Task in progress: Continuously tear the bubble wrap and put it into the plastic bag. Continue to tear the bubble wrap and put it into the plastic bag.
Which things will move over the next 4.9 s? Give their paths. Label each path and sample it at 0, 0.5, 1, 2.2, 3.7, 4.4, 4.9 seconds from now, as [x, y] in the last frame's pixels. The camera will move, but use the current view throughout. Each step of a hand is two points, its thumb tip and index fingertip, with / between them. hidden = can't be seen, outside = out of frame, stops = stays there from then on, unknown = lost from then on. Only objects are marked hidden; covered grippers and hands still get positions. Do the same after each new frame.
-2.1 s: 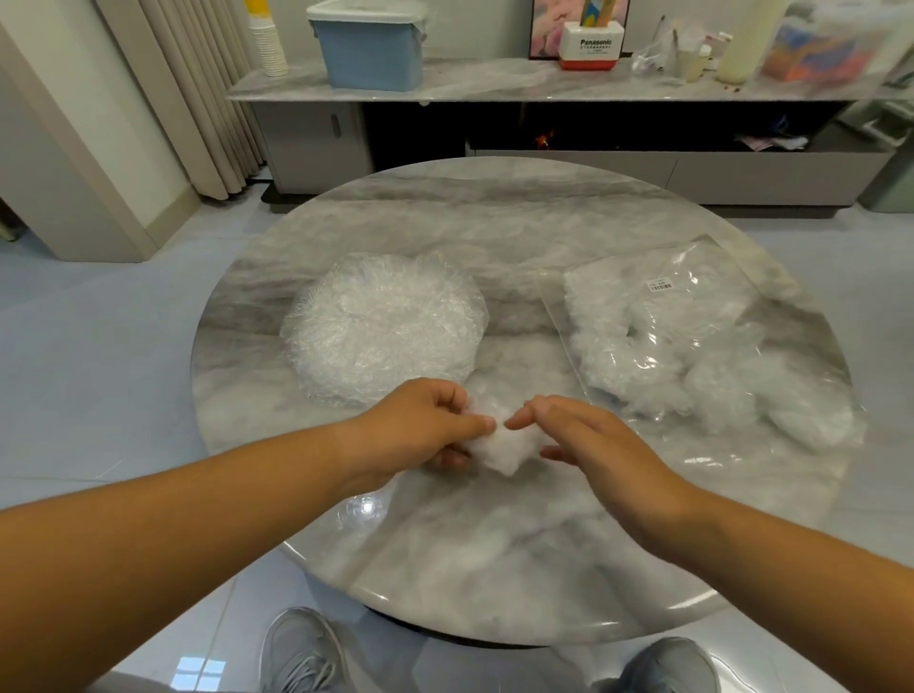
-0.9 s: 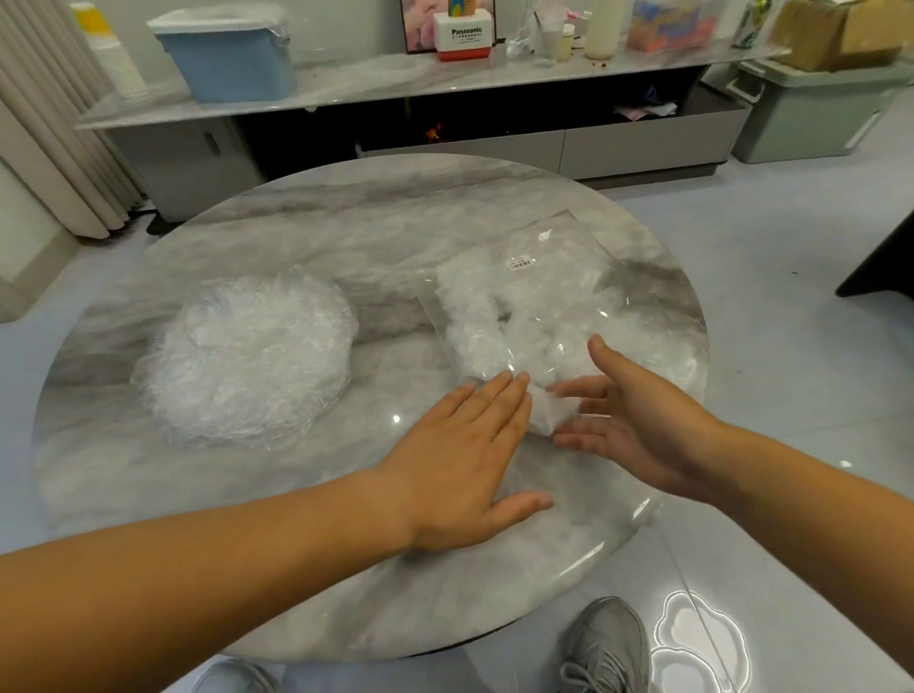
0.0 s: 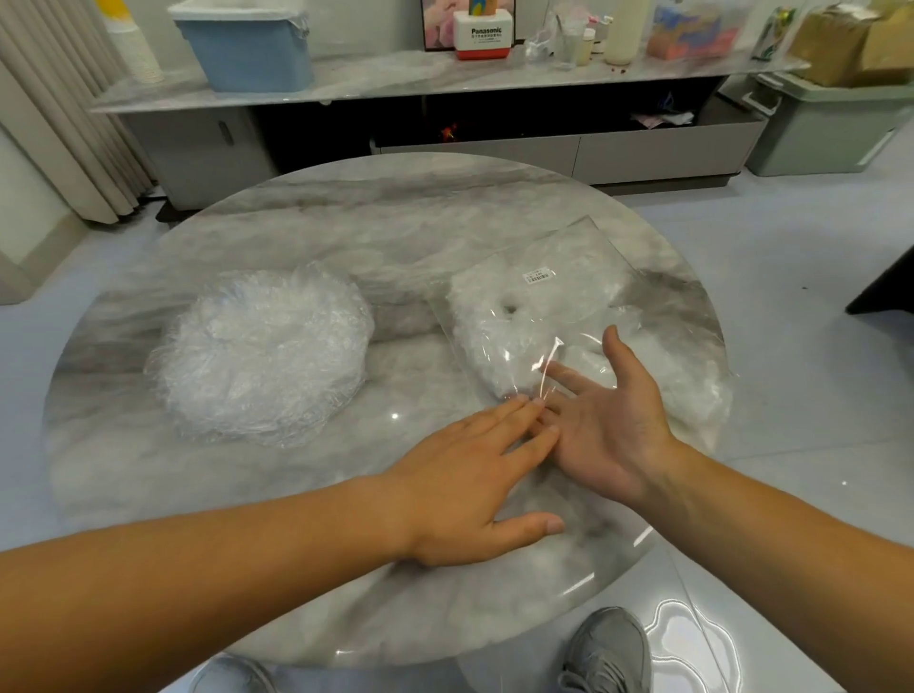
piece of clear bubble wrap: hidden hidden [249, 349] [306, 472] [345, 488] [334, 497] [316, 506]
left hand: [557, 517]/[558, 418] [554, 521]/[575, 427] [310, 405]/[297, 391] [302, 527]/[330, 505] [333, 479]/[312, 464] [339, 496]/[282, 465] [317, 494]/[266, 497]
right hand: [605, 320]/[532, 362] [643, 368]/[597, 433] [376, 380]/[379, 422] [351, 540]/[362, 541] [374, 458]/[400, 459] [351, 477]/[362, 476] [333, 563]/[321, 505]

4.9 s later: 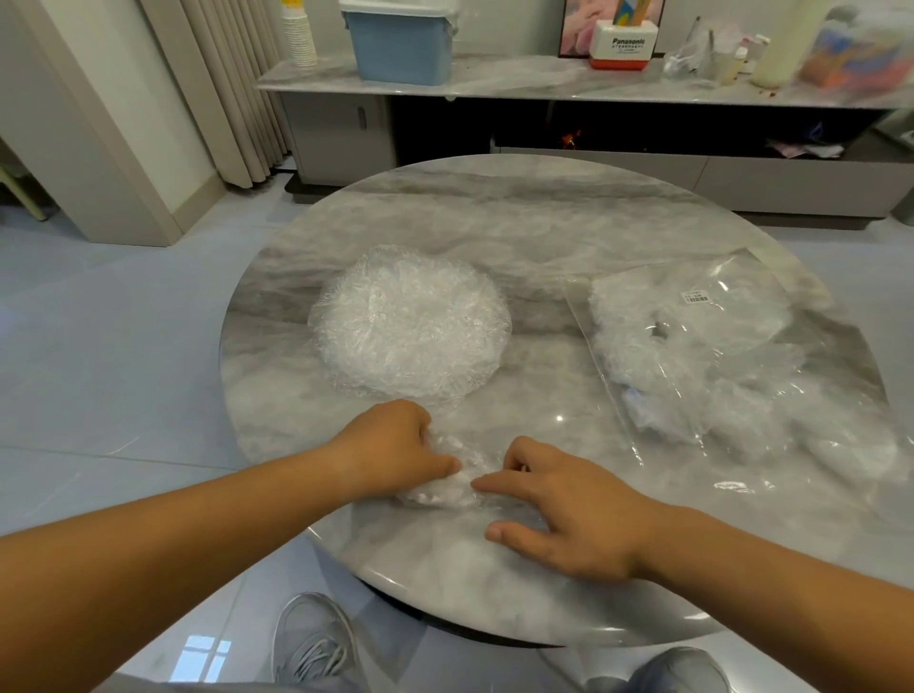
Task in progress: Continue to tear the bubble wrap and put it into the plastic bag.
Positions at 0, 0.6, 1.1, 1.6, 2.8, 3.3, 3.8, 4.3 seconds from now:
piece of clear bubble wrap: [464, 474] [525, 476] [526, 469] [486, 487] [640, 421] [782, 490] [775, 426] [727, 380]
left hand: [461, 463]/[419, 456] [510, 456]/[509, 457] [525, 467]/[505, 450] [498, 447]/[477, 411] [619, 389]/[616, 407] [757, 532]/[733, 461] [768, 546]/[758, 434] [758, 544]/[750, 443]
right hand: [487, 530]/[464, 475] [536, 463]/[538, 437] [523, 423]/[538, 445] [511, 449]/[477, 486] [650, 428]/[647, 424] [812, 486]/[791, 497] [864, 382]/[744, 405] [855, 350]/[755, 366]

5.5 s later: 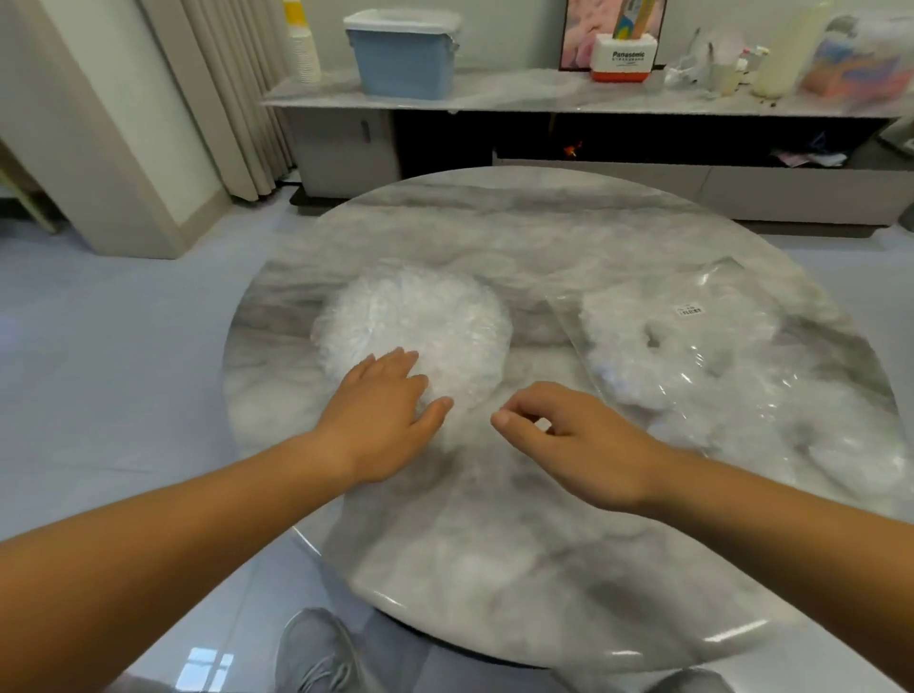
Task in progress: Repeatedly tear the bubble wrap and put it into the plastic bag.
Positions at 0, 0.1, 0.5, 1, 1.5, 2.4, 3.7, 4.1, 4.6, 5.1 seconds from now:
piece of clear bubble wrap: [417, 350] [422, 359] [426, 397] [450, 426] [505, 466] [508, 477] [489, 494] [477, 508] [537, 500] [543, 500]
left hand: [449, 399]/[431, 384] [443, 401]/[424, 401] [439, 470]/[435, 447] [462, 532]/[462, 479] [480, 492]/[486, 476] [495, 473]/[481, 381] [501, 500]/[457, 439] [486, 482]/[451, 472] [520, 491]/[519, 474] [515, 510]/[524, 477]
right hand: [495, 409]/[498, 437] [484, 398]/[487, 426] [494, 464]/[481, 469] [499, 483]/[475, 463] [535, 470]/[548, 502] [529, 438]/[544, 396] [505, 473]/[504, 461] [513, 522]/[495, 506] [553, 465]/[539, 457] [562, 465]/[590, 464]

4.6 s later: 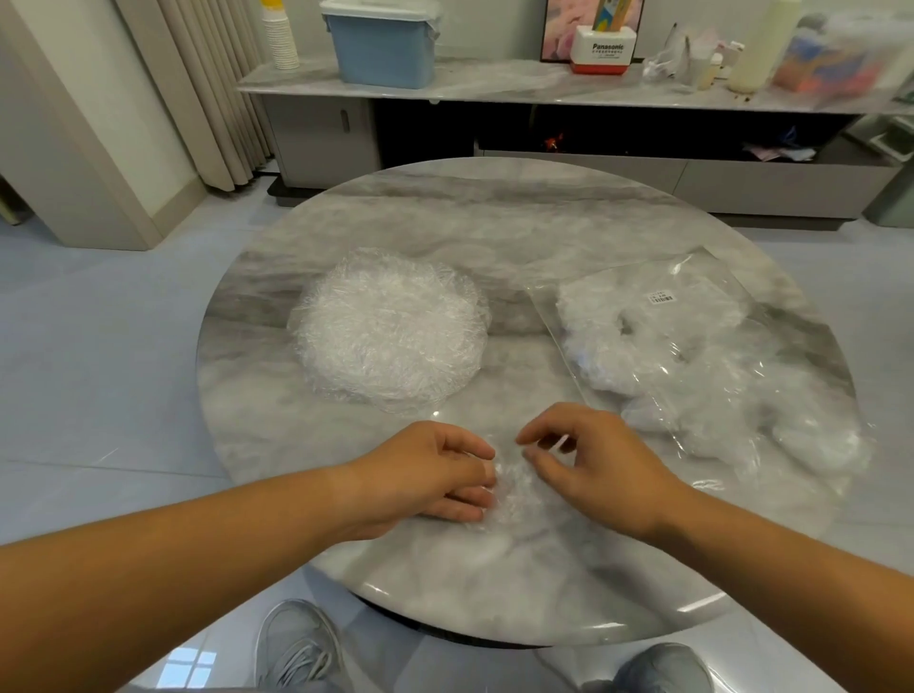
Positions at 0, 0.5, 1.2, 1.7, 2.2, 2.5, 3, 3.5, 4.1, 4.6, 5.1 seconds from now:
piece of clear bubble wrap: [511, 483] [517, 483] [477, 478] [486, 480] [536, 423] [602, 420] [840, 473] [790, 456] [714, 373] hidden hidden
left hand: [494, 475]/[494, 459] [490, 493]/[499, 462] [478, 436]/[468, 413] [484, 472]/[457, 467] [517, 425]/[506, 420] [586, 413]/[571, 414] [764, 514]/[751, 473] [777, 510]/[765, 409] [771, 510]/[751, 421] [755, 516]/[748, 422] [744, 509]/[737, 422]
right hand: [527, 449]/[513, 441] [536, 449]/[562, 448] [476, 540]/[458, 496] [494, 554]/[469, 515] [554, 400]/[570, 385] [609, 407]/[595, 424] outside/[831, 459] [892, 397]/[778, 436] [851, 315]/[742, 337] [858, 364]/[765, 381] [850, 323]/[730, 338]

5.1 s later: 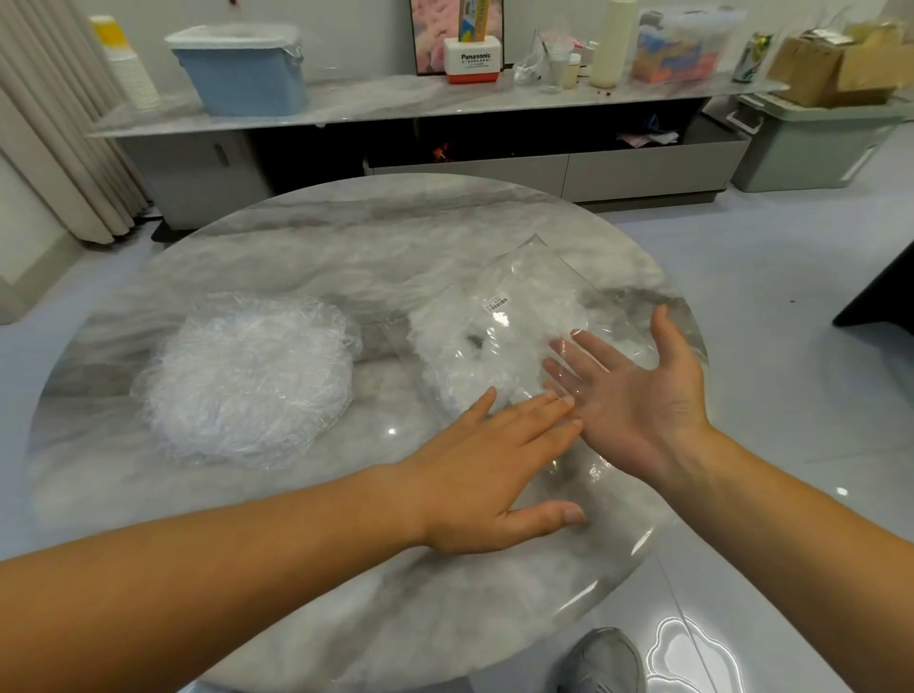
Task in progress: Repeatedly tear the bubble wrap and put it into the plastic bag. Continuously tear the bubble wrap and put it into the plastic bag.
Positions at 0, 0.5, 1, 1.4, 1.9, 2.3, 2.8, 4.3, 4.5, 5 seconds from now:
piece of clear bubble wrap: hidden hidden hidden [220, 392] [251, 481] [248, 492] [306, 496] [339, 501] [343, 495] [346, 509]
left hand: [576, 506]/[579, 414] [540, 503]/[555, 407] [281, 421]/[273, 402] [240, 440]/[243, 385] [280, 599]/[306, 513] [272, 558]/[266, 466] [298, 604]/[315, 485] [322, 512]/[301, 495] [315, 511]/[290, 429] [329, 525]/[322, 463]
right hand: [656, 304]/[570, 332] [616, 376]/[603, 438] [338, 471]/[368, 451] [334, 432]/[369, 401] [310, 571]/[320, 518] [309, 500]/[322, 489] [362, 433]/[371, 463] [366, 507]/[376, 506] [365, 511]/[370, 447] [337, 463]/[378, 404]

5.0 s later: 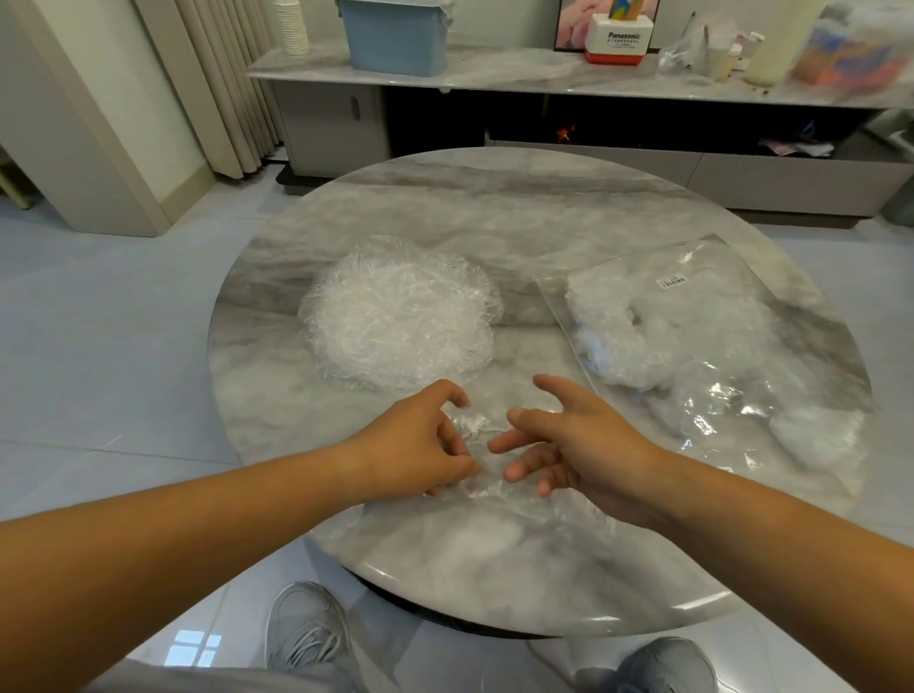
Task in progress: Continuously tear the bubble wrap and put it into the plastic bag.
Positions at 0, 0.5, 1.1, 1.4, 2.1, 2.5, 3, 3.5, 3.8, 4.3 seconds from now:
piece of clear bubble wrap: [497, 457] [500, 473] [476, 466] [465, 470] [524, 484] [537, 495] [500, 471] [481, 475] [486, 470] [567, 419]
left hand: [481, 468]/[474, 411] [484, 437]/[452, 446] [469, 459]/[419, 422] [461, 453]/[429, 440] [501, 470]/[496, 454] [514, 484]/[500, 455] [498, 519]/[505, 473] [493, 441]/[467, 416] [498, 472]/[478, 437] [555, 396]/[540, 393]
right hand: [506, 412]/[533, 367] [532, 440]/[556, 493] [493, 496]/[481, 485] [487, 528]/[467, 492] [534, 455]/[539, 426] [554, 479]/[588, 477] [521, 424]/[509, 465] [484, 539]/[469, 496] [499, 537]/[475, 498] [603, 401]/[567, 398]

